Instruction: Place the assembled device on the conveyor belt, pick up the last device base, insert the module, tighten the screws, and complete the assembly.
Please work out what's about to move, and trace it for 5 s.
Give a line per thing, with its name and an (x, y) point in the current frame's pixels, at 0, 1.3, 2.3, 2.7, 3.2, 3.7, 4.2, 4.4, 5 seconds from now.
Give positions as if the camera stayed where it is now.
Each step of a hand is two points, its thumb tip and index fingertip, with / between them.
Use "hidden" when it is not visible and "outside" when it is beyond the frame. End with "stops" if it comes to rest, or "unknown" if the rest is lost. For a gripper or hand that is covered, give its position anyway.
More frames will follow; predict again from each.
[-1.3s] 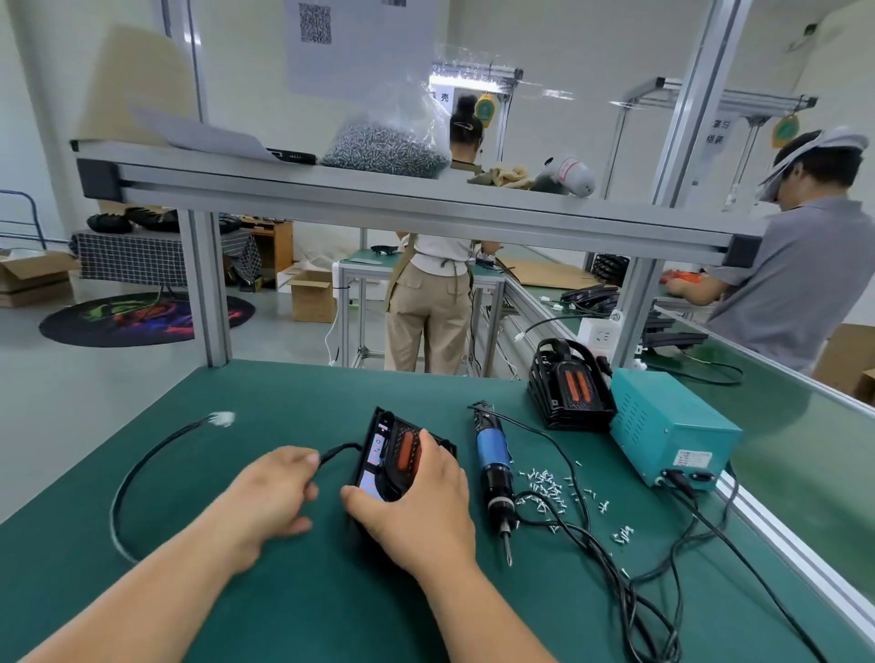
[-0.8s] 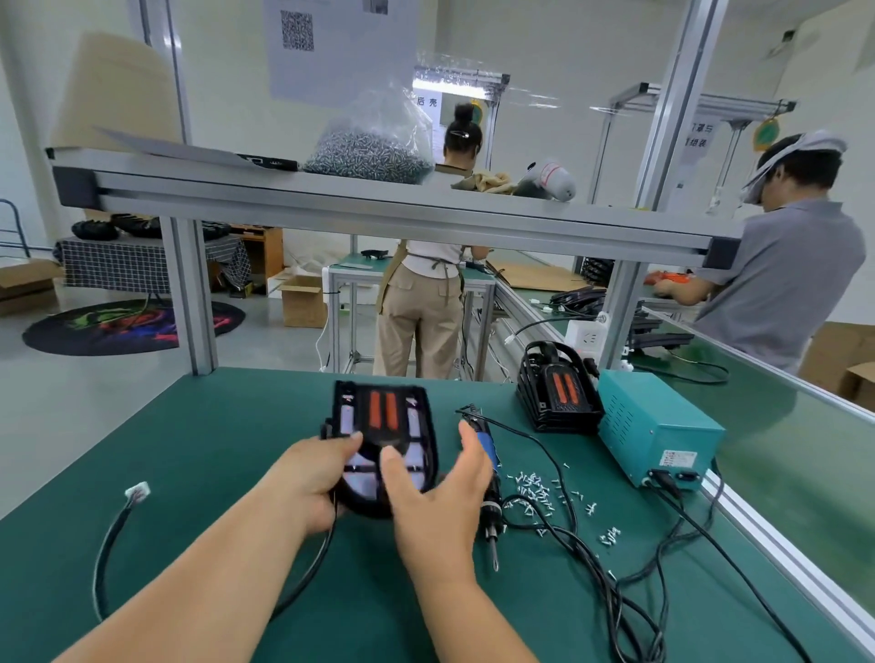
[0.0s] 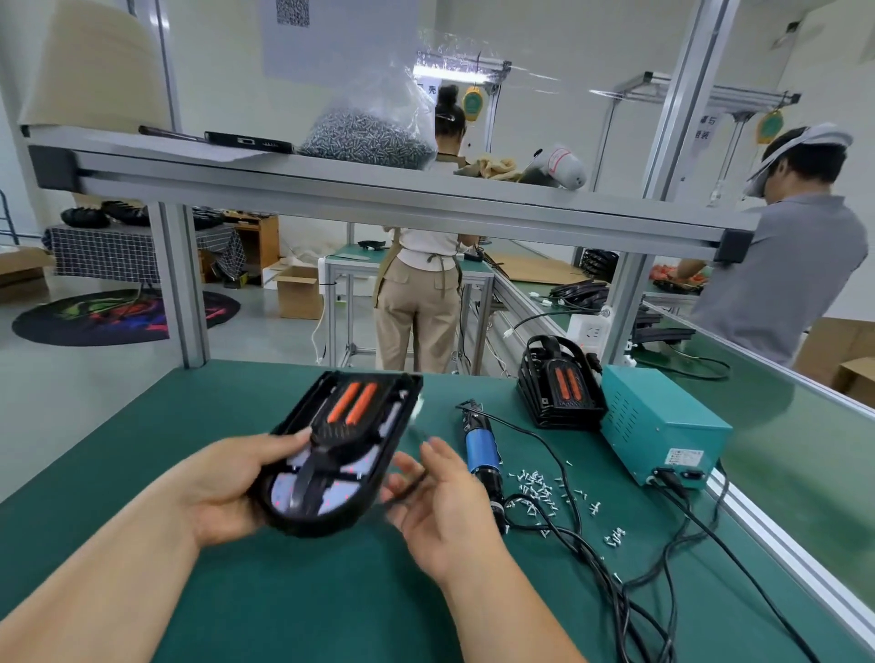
black device with orange strips, white panels and attached cable: (339, 451) (354, 511) (367, 461) (384, 478) (386, 491) (416, 453) (760, 541) outside outside
left hand: (314, 444)/(343, 454) (314, 509)/(351, 454) (340, 492)/(366, 487) (350, 467)/(311, 444) (328, 484)/(325, 448) (358, 452)/(373, 421) (677, 505)/(703, 478) (855, 558)/outside outside
right hand: (413, 453)/(422, 438) (439, 496)/(442, 484) (444, 436)/(393, 450) (435, 463)/(430, 437) (434, 482)/(433, 458) (468, 445)/(460, 414) (842, 563)/(843, 516) outside outside

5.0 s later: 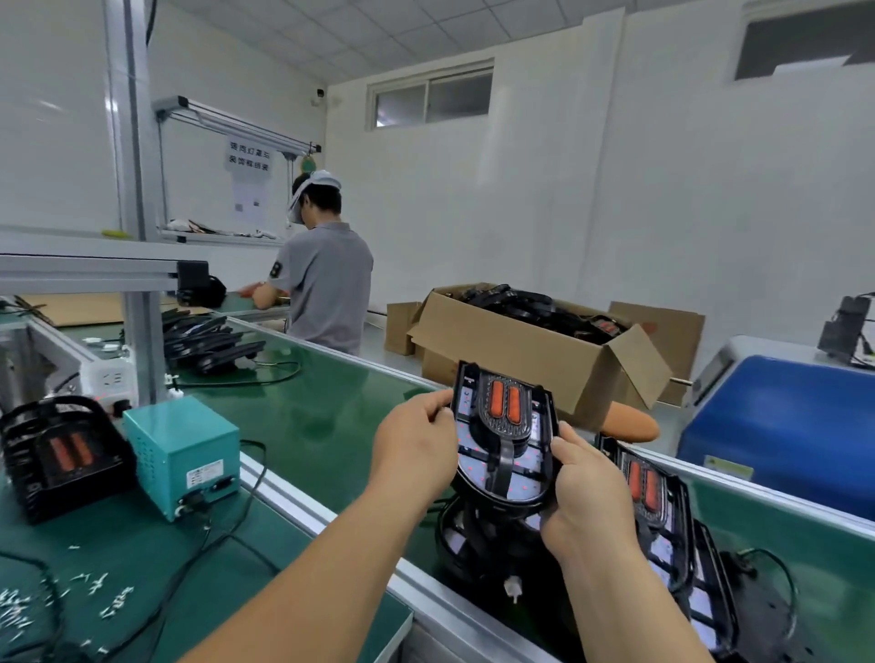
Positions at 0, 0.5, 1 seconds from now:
black device with orange strips, white panels and attached cable: (503, 437) (530, 422) (557, 439)
left hand: (442, 407)/(469, 392) (469, 383)/(485, 369) (513, 400)/(522, 392)
right hand: (541, 443)/(544, 417) (555, 439)/(562, 407) (591, 465)/(588, 477)

